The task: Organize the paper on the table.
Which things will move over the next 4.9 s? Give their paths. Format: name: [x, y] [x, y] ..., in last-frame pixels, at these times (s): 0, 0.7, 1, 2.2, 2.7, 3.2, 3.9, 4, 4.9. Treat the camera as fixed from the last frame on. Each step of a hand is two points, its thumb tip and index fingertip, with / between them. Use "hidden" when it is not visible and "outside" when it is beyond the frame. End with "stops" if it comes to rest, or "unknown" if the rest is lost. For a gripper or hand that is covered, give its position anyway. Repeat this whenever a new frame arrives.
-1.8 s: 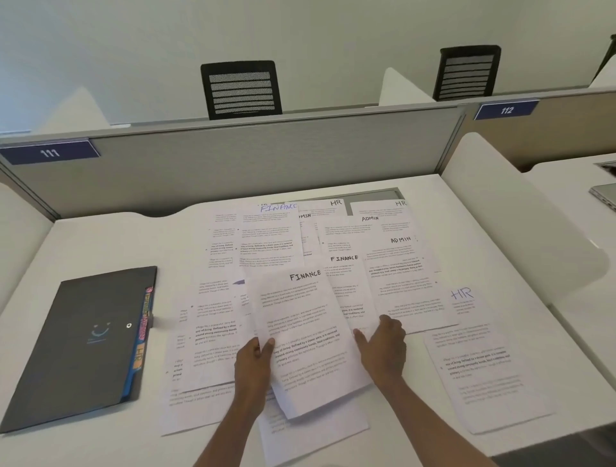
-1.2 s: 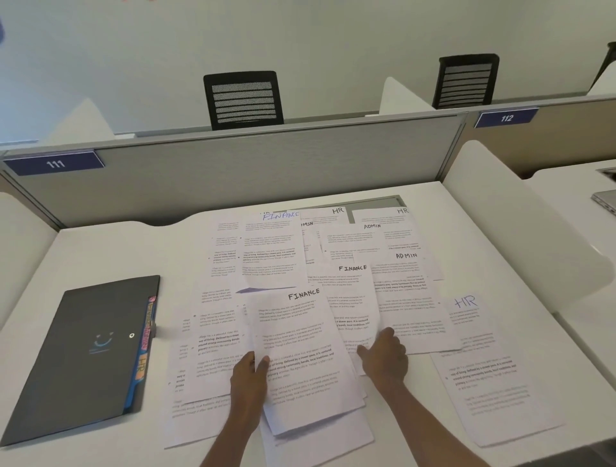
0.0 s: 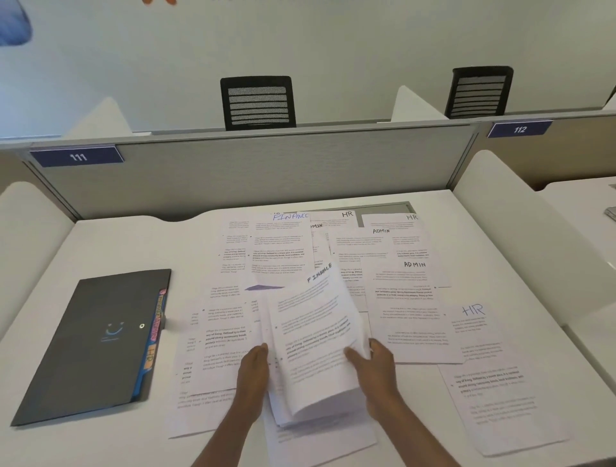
stack of FINANCE papers: [274, 371] [340, 355] [375, 350] [384, 355] [361, 357] [364, 380] [326, 371] [325, 368] [319, 364]
sheet with black FINANCE heading: [316, 337] [338, 348] [375, 348] [384, 353] [361, 355] hidden hidden hidden hidden
sheet with black FINANCE heading: [320, 441] [320, 441] [320, 441] [303, 386] [235, 310] [313, 371] [322, 373] [322, 372] [317, 366]
sheet with blue FINANCE heading: [280, 250] [280, 250] [280, 250] [280, 250] [280, 250] [280, 250] [280, 250] [280, 250] [293, 254]
left hand: [264, 348]/[276, 354] [295, 348]/[302, 342] [339, 369]/[334, 359] [271, 338]/[265, 330] [186, 261]/[187, 259] [268, 318]/[267, 318] [274, 304]/[267, 295] [269, 297]/[257, 280] [258, 278]/[263, 265]
right hand: [347, 350]/[351, 348] [368, 345]/[369, 336] [399, 347]/[396, 338] [409, 351]/[405, 344] [387, 351]/[383, 344] [349, 355]/[347, 358] [349, 361]/[350, 358] stops

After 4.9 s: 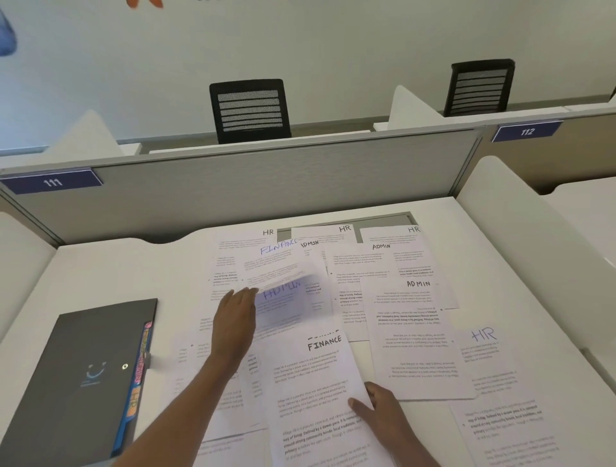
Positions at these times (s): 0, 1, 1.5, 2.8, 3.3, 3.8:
stack of FINANCE papers: [318, 404] [342, 436] [337, 425] [331, 404] [323, 327] [319, 353]
sheet with blue FINANCE heading: [287, 279] [315, 402] [334, 423] [343, 402] [331, 327] [319, 351]
left hand: [249, 311]/[254, 296] outside outside [278, 388]/[279, 390] [276, 338]/[276, 320] [286, 345]/[288, 332]
right hand: [350, 400]/[349, 395] [360, 400]/[353, 400] [366, 376]/[351, 400] [365, 392]/[360, 379] [355, 345]/[355, 327] [342, 347]/[345, 328]

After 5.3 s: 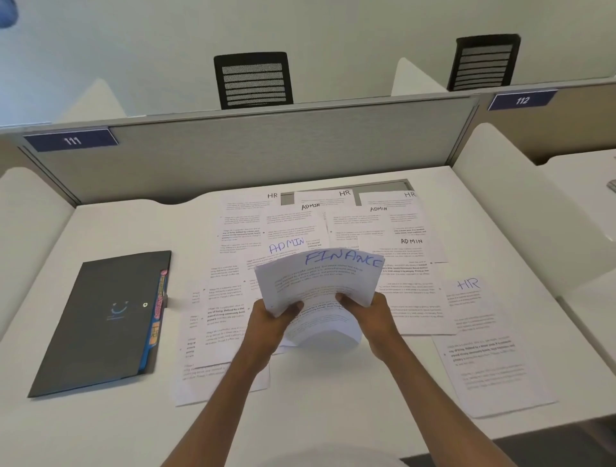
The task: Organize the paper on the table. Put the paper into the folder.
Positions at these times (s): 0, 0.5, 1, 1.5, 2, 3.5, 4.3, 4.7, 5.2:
stack of FINANCE papers: [320, 294] [319, 290] [289, 300] [247, 310] [213, 323] [202, 322] [175, 287] [175, 283] [174, 304]
sheet with blue FINANCE heading: [320, 294] [319, 290] [289, 300] [247, 310] [213, 323] [202, 322] [175, 287] [175, 283] [174, 304]
dark gray expanding folder: [108, 320] [108, 320] [108, 320] [108, 320] [108, 320] [76, 313] [93, 307] [94, 309] [111, 313]
left hand: [301, 302]/[295, 284] [284, 320]/[288, 314] [253, 334]/[256, 330] [193, 362]/[191, 356] [149, 334]/[119, 321] [91, 345]/[90, 319] [99, 322]/[91, 305] [114, 319]/[98, 278] [109, 329]/[114, 285]
right hand: [338, 293]/[338, 284] [336, 301]/[337, 292] [318, 306]/[315, 300] [278, 316]/[276, 310] [243, 332]/[242, 324] [232, 327]/[232, 321] [210, 296]/[210, 291] [210, 292]/[208, 288] [206, 296]/[210, 290]

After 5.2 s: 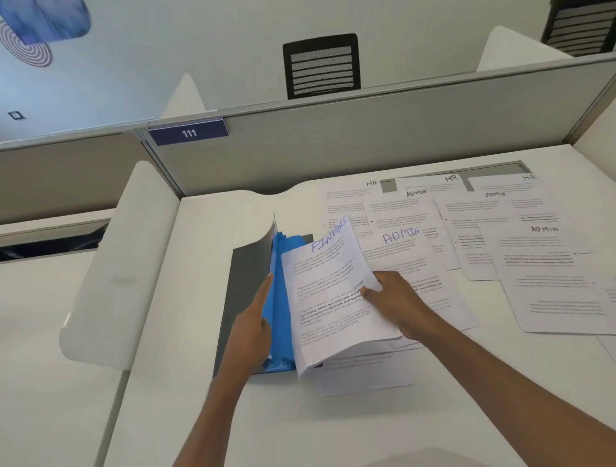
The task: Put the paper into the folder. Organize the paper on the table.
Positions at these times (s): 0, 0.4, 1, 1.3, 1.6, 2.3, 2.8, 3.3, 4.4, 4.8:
stack of FINANCE papers: [329, 294] [318, 279] [307, 290] [303, 278] [298, 276] [295, 289] [286, 290] hidden hidden hidden
sheet with blue FINANCE heading: [329, 294] [318, 279] [307, 290] [303, 278] [298, 276] [295, 289] [286, 290] hidden hidden hidden
dark gray expanding folder: [258, 301] [267, 300] [268, 299] [278, 295] [274, 295] [275, 299] [263, 302] [245, 306] stops
left hand: [265, 317]/[268, 273] [275, 313]/[279, 283] [283, 310]/[285, 288] [282, 310]/[285, 282] [280, 306]/[277, 283] [284, 312]/[282, 284] [281, 309]/[270, 284] [285, 326]/[274, 296] [335, 326]/[324, 305] [415, 325]/[405, 299]
right hand: [362, 286]/[358, 280] [350, 273]/[344, 269] [327, 288]/[325, 286] [312, 293]/[309, 289] [309, 302]/[310, 298] [295, 281]/[303, 286] [293, 307]/[296, 304] [305, 338]/[300, 335] [433, 321]/[430, 320] [481, 316]/[478, 314]

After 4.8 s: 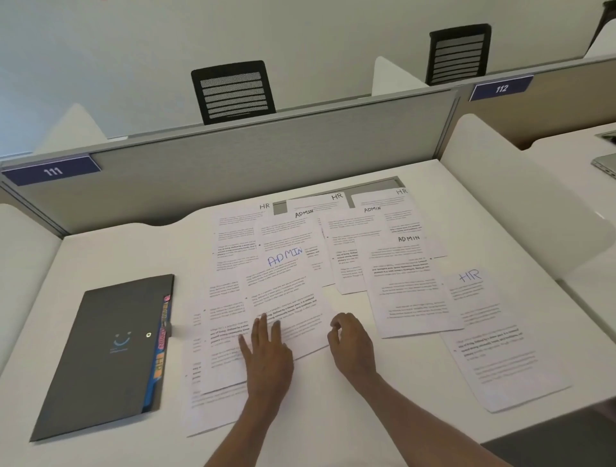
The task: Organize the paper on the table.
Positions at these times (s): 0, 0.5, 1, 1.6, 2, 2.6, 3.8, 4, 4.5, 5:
sheet with black ADMIN heading: [407, 284] [407, 284] [401, 283] [400, 273] [353, 285] [264, 317] [257, 328] [262, 325] [268, 345] [275, 383]
sheet with blue ADMIN heading: [286, 303] [286, 303] [286, 303] [286, 303] [286, 303] [286, 303] [303, 259] [311, 228] [288, 271] [265, 326]
left hand: [282, 346]/[276, 322] [356, 334]/[351, 305] [387, 346]/[385, 317] [384, 327]/[374, 304] [315, 304]/[324, 307] [223, 332]/[228, 328] [211, 343]/[218, 343] [221, 341]/[227, 346] [224, 338]/[233, 342] [231, 333]/[235, 333]
right hand: [336, 331]/[334, 328] [385, 313]/[388, 304] [430, 304]/[454, 297] [444, 290]/[440, 288] [396, 301]/[393, 298] [315, 314]/[334, 295] [340, 280]/[340, 271] [349, 258]/[351, 250] [324, 301]/[324, 295] [300, 338]/[301, 332]

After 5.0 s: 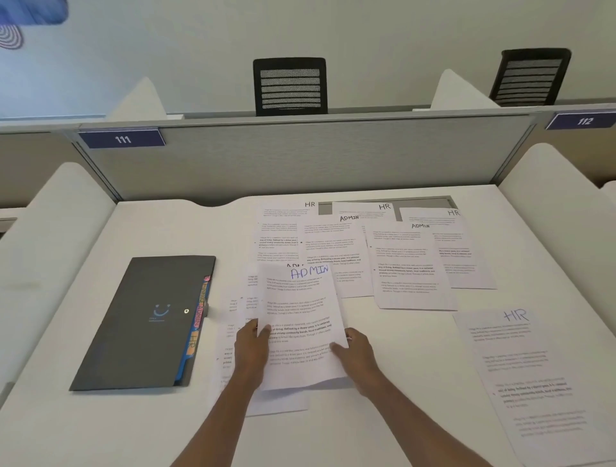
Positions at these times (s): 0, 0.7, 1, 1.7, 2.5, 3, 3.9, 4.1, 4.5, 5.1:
sheet with blue ADMIN heading: [299, 325] [339, 288] [341, 290] [340, 290] [305, 296] hidden hidden hidden hidden hidden
sheet with black ADMIN heading: [409, 264] [409, 264] [407, 261] [390, 244] [345, 294] [316, 296] [306, 293] [335, 299] [363, 318] [378, 311]
sheet with black ADMIN heading: [335, 250] [335, 250] [335, 250] [335, 250] [335, 250] [335, 250] [360, 259] [385, 296] hidden hidden
left hand: [266, 326]/[270, 327] [303, 302]/[303, 302] [304, 305]/[304, 310] [304, 305]/[304, 306] [294, 300]/[302, 303] [282, 304]/[280, 300] [271, 301]/[274, 298] [296, 304]/[299, 301] [322, 324]/[327, 327] [321, 356]/[289, 328]
right hand: [334, 345]/[335, 339] [416, 286]/[444, 286] [415, 290]/[448, 288] [403, 274]/[410, 272] [370, 317]/[377, 313] [361, 301]/[376, 296] [381, 304]/[381, 298] [394, 336]/[393, 326] [410, 351]/[399, 349] [410, 357]/[408, 345]

